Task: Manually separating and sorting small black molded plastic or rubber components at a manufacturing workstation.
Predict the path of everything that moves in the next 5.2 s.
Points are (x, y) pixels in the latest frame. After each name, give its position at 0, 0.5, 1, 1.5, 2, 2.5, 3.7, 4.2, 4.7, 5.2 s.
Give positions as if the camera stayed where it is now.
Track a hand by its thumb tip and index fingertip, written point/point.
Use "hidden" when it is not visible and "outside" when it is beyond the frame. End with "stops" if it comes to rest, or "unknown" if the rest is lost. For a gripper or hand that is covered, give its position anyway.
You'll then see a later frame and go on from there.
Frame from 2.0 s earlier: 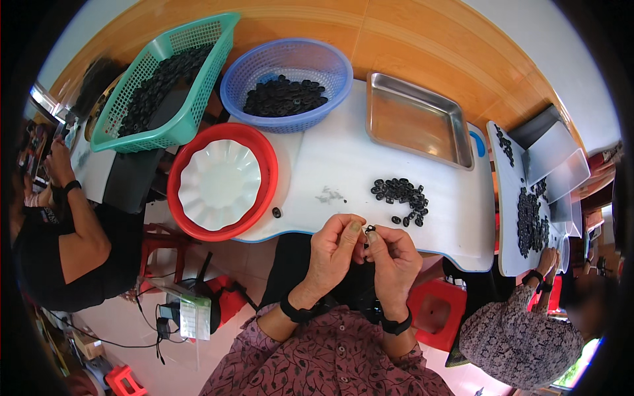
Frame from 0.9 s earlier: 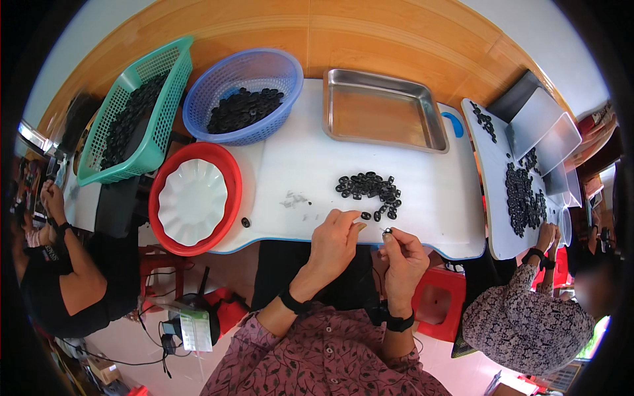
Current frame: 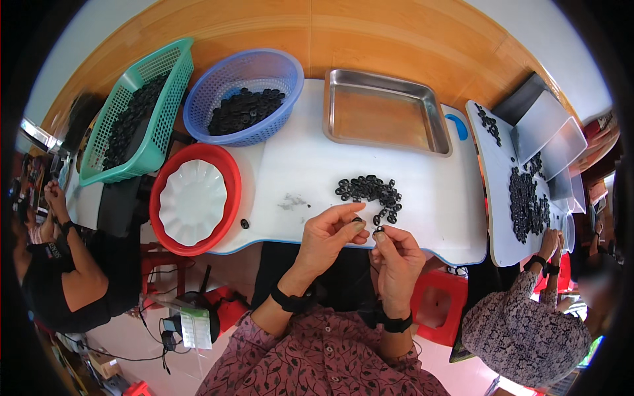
small black component with metal insert: (379, 230) (368, 219) (355, 215) (351, 231) (349, 232) (346, 232) (341, 237) (338, 240) (337, 244) (339, 252)
black oval shell: (358, 220) (354, 222) (342, 227) (333, 223) (334, 227) (337, 231) (336, 236) (334, 239) (334, 244) (336, 252)
left hand: (360, 224)/(362, 216) (348, 219)/(350, 214) (340, 232)/(344, 217) (331, 233)/(336, 212) (333, 236)/(336, 217) (337, 239)/(338, 221) (335, 244)/(338, 227) (334, 247)/(337, 231) (332, 251)/(337, 236) (336, 260)/(339, 245)
right hand: (382, 235)/(384, 229) (370, 225)/(372, 219) (360, 220)/(361, 215) (355, 235)/(358, 230) (351, 238)/(355, 233) (350, 238)/(353, 230) (347, 239)/(344, 239) (346, 240)/(345, 241) (342, 246)/(344, 244) (343, 254)/(347, 252)

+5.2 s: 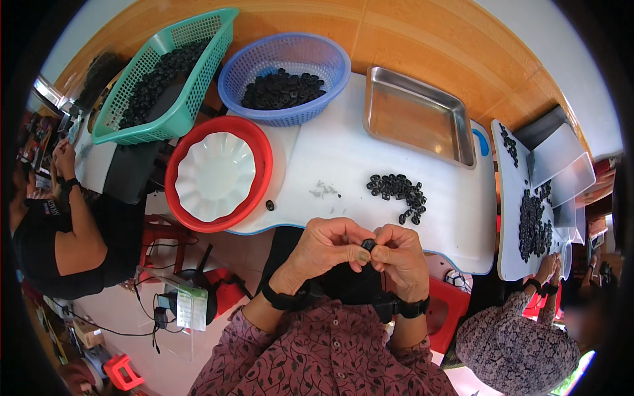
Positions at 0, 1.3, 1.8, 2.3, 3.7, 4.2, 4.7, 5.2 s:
left hand: (367, 253)/(370, 238) (288, 93)/(288, 96) (347, 136)/(352, 139) (361, 167)/(363, 165) (410, 382)/(413, 372) (398, 378)/(399, 367) (415, 355)/(422, 343) (417, 297)/(422, 287)
right hand: (374, 247)/(377, 246) (359, 231)/(355, 232) (314, 266)/(332, 238) (302, 289)/(320, 270) (319, 337)/(299, 333) (321, 344)/(310, 339) (319, 341)/(315, 334) (323, 286)/(310, 286)

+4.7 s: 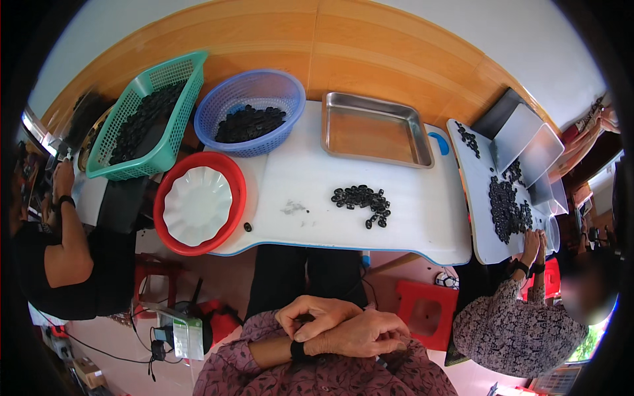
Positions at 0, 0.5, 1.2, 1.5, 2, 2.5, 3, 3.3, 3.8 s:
small pile of black components: (363, 199) (363, 199) (363, 199) (363, 199) (363, 199) (361, 199) (347, 197) (368, 189) (365, 196)
left hand: (402, 346)/(407, 335) (390, 289)/(394, 279) (364, 226)/(363, 225) (358, 226)/(357, 225) (340, 243)/(339, 239) (304, 260)/(306, 260) (311, 257)/(315, 256) stops
right hand: (303, 340)/(300, 336) (302, 292)/(291, 295) (307, 303)/(319, 284) (310, 304)/(316, 288) (329, 285)/(338, 274) (361, 218)/(396, 200) (336, 208)/(360, 180) (337, 201)/(339, 188) (360, 193)/(369, 176)

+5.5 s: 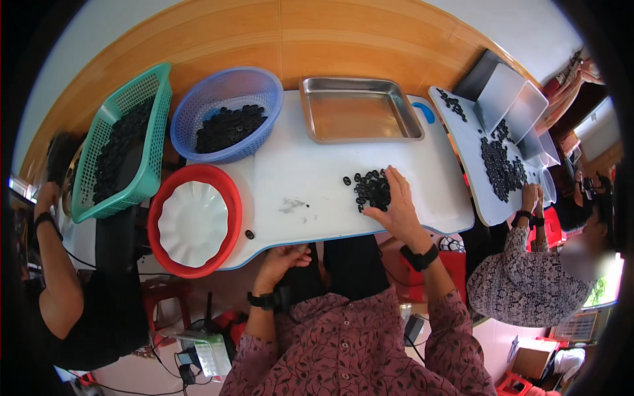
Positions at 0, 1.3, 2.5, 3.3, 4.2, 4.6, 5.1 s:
tiny metal pin: hidden (312, 223) (325, 211) (352, 229) (339, 225) (336, 227) (326, 238)
left hand: (302, 246)/(306, 243) (306, 225)/(302, 218) (321, 215)/(320, 210) (349, 230)/(351, 227) (336, 227)/(336, 229) (332, 229)/(333, 230) (323, 241)/(323, 241)
right hand: (367, 211)/(389, 170) (322, 220)/(322, 216) (339, 226)/(342, 225) (357, 227)/(353, 234) (369, 212)/(370, 211) (368, 206)/(371, 206) (341, 214)/(344, 212)

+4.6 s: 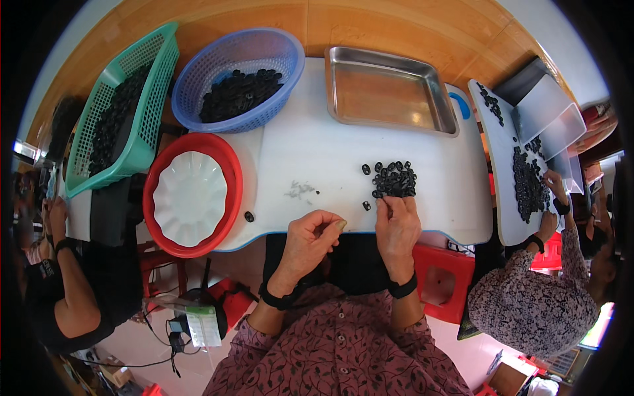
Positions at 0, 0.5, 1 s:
tiny metal pin: (346, 222) (332, 232) (323, 230)
left hand: (341, 224)/(342, 224) (329, 235)/(329, 234) (319, 232)/(322, 232)
right hand: (384, 202)/(388, 202) (353, 207)/(357, 206) (365, 198)/(365, 195)

